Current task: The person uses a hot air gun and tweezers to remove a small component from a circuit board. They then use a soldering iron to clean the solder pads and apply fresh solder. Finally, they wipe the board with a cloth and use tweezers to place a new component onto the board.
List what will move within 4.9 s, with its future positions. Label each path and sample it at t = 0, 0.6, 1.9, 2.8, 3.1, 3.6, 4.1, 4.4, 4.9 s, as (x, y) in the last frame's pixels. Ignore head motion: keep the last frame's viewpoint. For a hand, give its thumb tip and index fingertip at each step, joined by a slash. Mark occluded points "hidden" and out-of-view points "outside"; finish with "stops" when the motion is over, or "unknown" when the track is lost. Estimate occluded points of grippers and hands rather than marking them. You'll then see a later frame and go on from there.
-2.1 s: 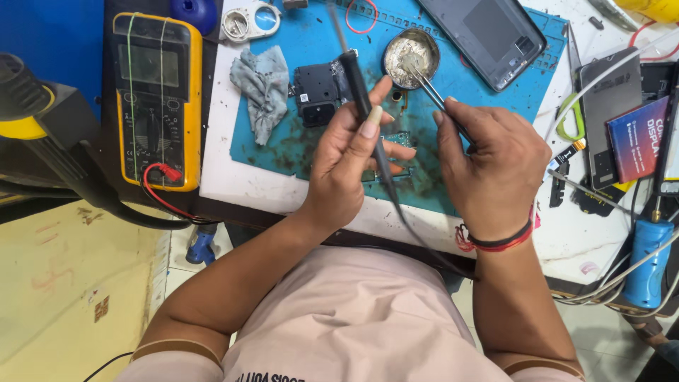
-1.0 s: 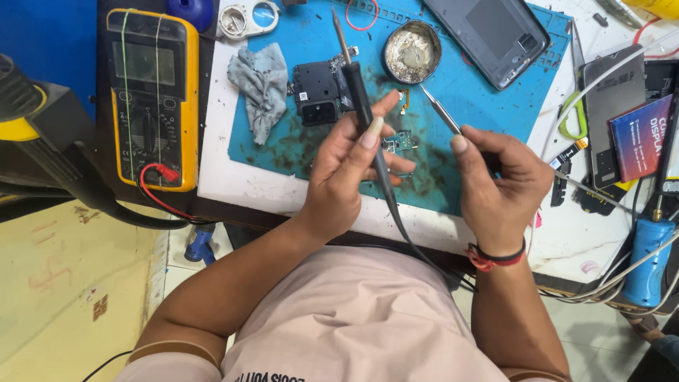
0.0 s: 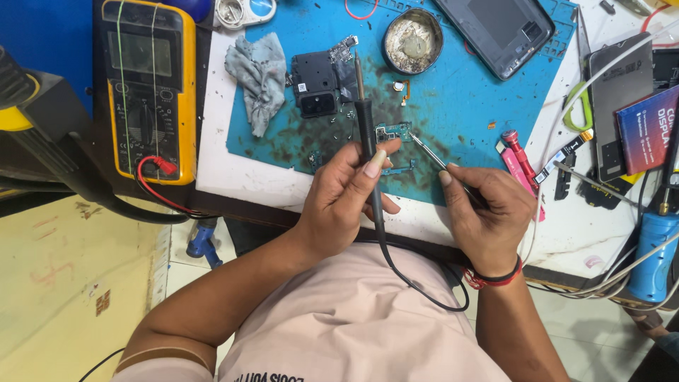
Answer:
black soldering iron: (368, 145) (368, 146) (411, 159) (465, 215) (463, 215) stops
metal tweezers: (447, 169) (448, 167) (481, 124) stops
left hand: (374, 163)/(394, 147) (373, 163)/(394, 147) (413, 182)/(439, 169) (390, 183)/(389, 142) stops
right hand: (446, 175)/(454, 169) (456, 165)/(455, 163) (408, 225)/(465, 196) (440, 183)/(452, 175) (435, 182)/(448, 178) stops

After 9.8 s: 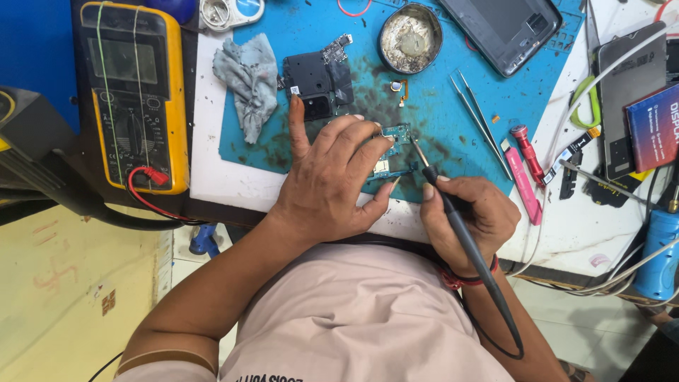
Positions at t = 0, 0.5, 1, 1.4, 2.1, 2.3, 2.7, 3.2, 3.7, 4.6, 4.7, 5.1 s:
black soldering iron: (457, 221) (453, 222) (456, 220) (453, 221) (473, 218) (470, 221) (466, 222) stops
right hand: (429, 187)/(444, 185) (429, 187)/(443, 184) (429, 186)/(442, 182) (427, 186)/(441, 182) (445, 184)/(458, 175) (437, 186)/(453, 181) (433, 187)/(447, 184) stops

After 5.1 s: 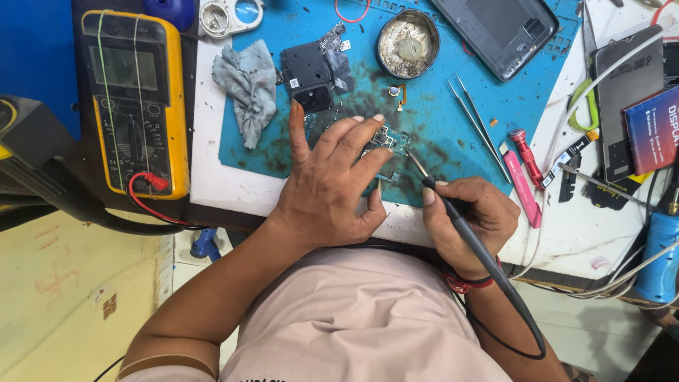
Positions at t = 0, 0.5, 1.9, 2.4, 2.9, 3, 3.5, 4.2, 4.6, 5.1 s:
left hand: (379, 197)/(385, 153) (379, 196)/(385, 152) (378, 196)/(384, 153) (378, 197)/(384, 154) (377, 195)/(384, 153) (378, 194)/(384, 153) (377, 195)/(383, 153) (381, 191)/(388, 149) (397, 188)/(385, 136) (390, 193)/(385, 152)
right hand: (430, 191)/(443, 190) (432, 190)/(445, 189) (431, 189)/(441, 187) (433, 190)/(445, 189) (431, 190)/(443, 188) (432, 189)/(444, 188) (429, 188)/(441, 187) (443, 188)/(457, 182) (438, 188)/(451, 181) (432, 187)/(445, 183)

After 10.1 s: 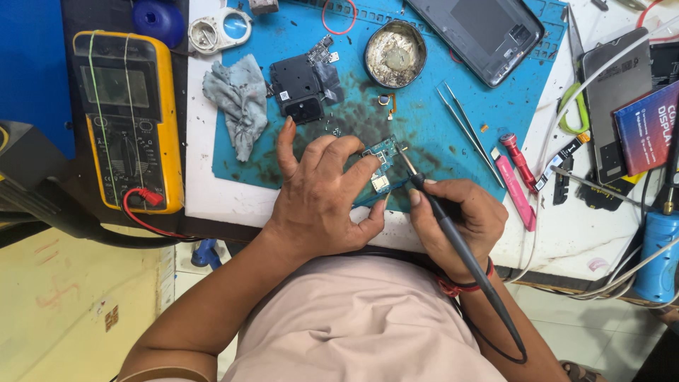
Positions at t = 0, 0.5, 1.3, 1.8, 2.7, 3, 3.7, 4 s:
black soldering iron: (447, 228) (449, 229) (448, 230) (449, 230) (448, 229) (447, 229) (454, 224) (480, 222)
right hand: (416, 192)/(431, 186) (418, 192)/(432, 189) (419, 193)/(433, 190) (417, 194)/(433, 189) (417, 193)/(431, 187) (417, 191)/(431, 186) (423, 189)/(438, 182) (448, 178)/(459, 173)

